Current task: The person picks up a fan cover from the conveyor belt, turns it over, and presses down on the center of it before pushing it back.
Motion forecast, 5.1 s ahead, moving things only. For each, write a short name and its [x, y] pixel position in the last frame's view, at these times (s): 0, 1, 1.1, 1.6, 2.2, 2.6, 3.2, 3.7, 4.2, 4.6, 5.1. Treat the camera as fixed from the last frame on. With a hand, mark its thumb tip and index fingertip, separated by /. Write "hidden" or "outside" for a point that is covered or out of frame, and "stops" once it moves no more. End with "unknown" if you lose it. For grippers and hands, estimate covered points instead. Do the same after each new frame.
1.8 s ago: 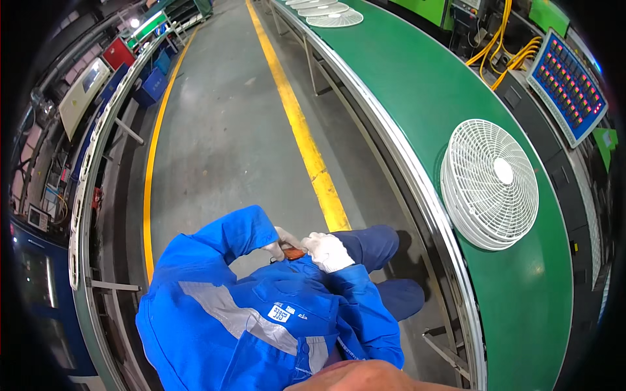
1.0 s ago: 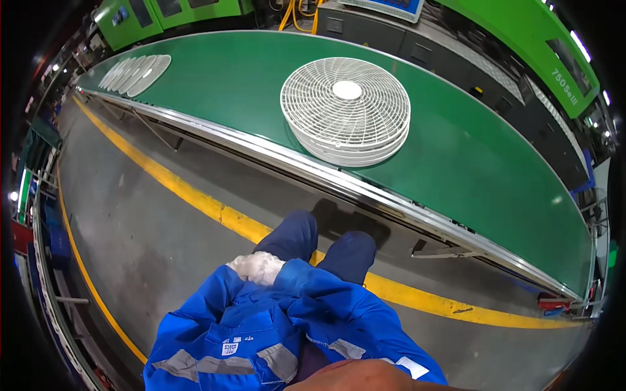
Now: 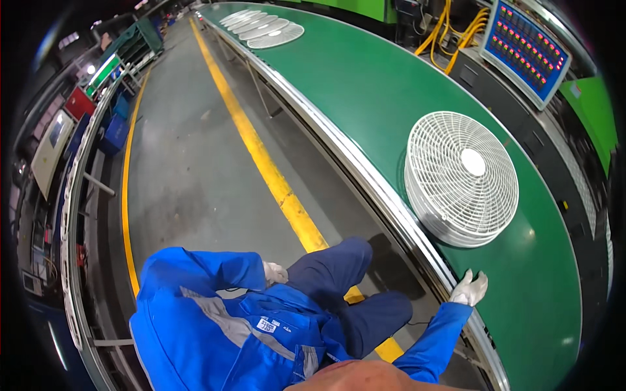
left hand: [279, 285]/[286, 280] [280, 271]/[287, 265] [277, 270]/[284, 264] [343, 172]/[352, 162] [389, 158]/[390, 147] [388, 159]/[389, 149] [387, 161]/[389, 151] [389, 163]/[391, 154] stops

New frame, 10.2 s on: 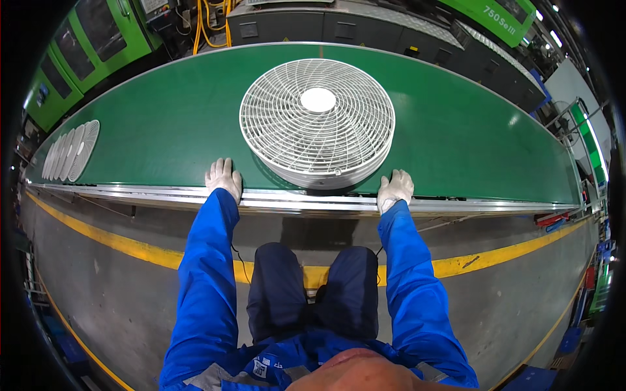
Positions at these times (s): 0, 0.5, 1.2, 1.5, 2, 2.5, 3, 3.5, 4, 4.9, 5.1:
right hand: [384, 178]/[397, 170] [379, 177]/[395, 169] [373, 176]/[395, 163] [373, 179]/[398, 166] [366, 181]/[391, 167] [368, 181]/[391, 168] [373, 173]/[394, 158] [373, 176]/[393, 160] [375, 176]/[396, 162] stops

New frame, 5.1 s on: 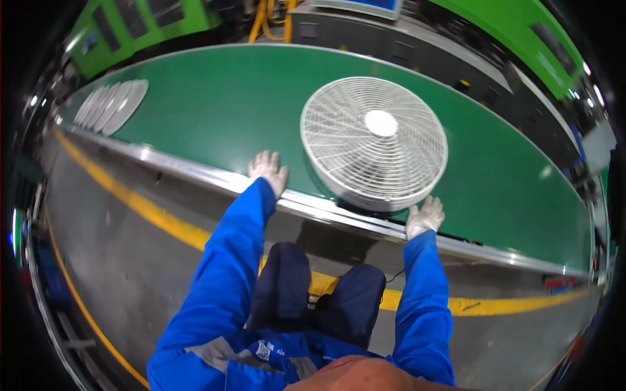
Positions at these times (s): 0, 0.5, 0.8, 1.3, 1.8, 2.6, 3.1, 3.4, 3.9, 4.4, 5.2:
left hand: [285, 168]/[274, 152] [288, 172]/[278, 157] [292, 169]/[284, 156] [279, 168]/[273, 157] [278, 165]/[272, 154] [276, 165]/[271, 155] [285, 163]/[283, 156] [277, 169]/[273, 159] [273, 167]/[270, 157] [295, 185]/[297, 174] [413, 258]/[425, 251]
right hand: [413, 206]/[430, 197] [420, 206]/[434, 199] [421, 207]/[434, 201] [414, 209]/[430, 203] [414, 207]/[429, 200] [414, 210]/[428, 202] [401, 293]/[397, 292] [390, 312]/[396, 311] [415, 215]/[426, 211] [405, 217]/[417, 209] [403, 214]/[416, 211]

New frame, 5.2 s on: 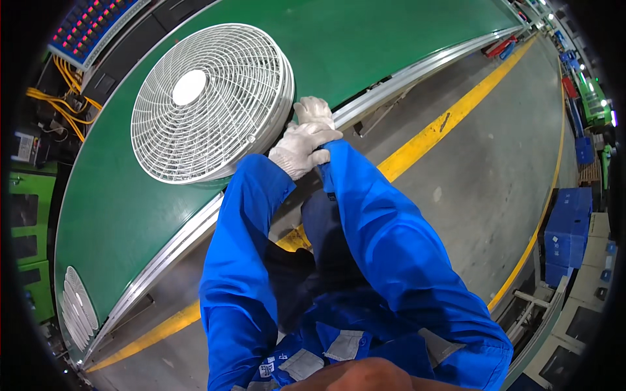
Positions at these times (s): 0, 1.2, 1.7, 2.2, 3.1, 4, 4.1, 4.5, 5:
stack of white round fan covers: [210, 104] [210, 104] [210, 104] [210, 104] [209, 102] [205, 107] [214, 98] [213, 100] [227, 91]
left hand: [330, 156]/[337, 136] [310, 149]/[323, 127] [311, 146]/[318, 127] [205, 205]/[208, 191] [156, 237]/[148, 238] [161, 238]/[159, 238] [160, 233]/[156, 231] [161, 239]/[154, 238] [159, 241]/[154, 239]
right hand: [291, 123]/[298, 109] [292, 124]/[298, 110] [294, 120]/[299, 108] [292, 125]/[298, 105] [293, 117]/[298, 107] [302, 116]/[302, 111] [305, 109]/[305, 96] [302, 113]/[302, 99] [305, 113]/[304, 110]

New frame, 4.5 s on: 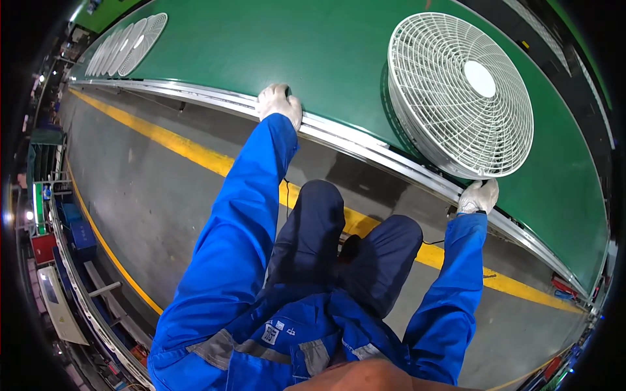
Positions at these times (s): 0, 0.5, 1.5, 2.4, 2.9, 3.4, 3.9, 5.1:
stack of white round fan covers: [462, 96] [468, 102] [457, 93] [467, 97] [470, 101] [469, 97] [453, 62] [459, 115]
left hand: [290, 95]/[284, 86] [286, 94]/[281, 87] [295, 91]/[294, 83] outside unknown
right hand: [479, 181]/[488, 174] [476, 179]/[477, 177] [477, 177]/[481, 175] [483, 181]/[493, 173] [484, 180]/[493, 171] [490, 171]/[493, 163] [458, 157]/[461, 149] [475, 184]/[481, 181]

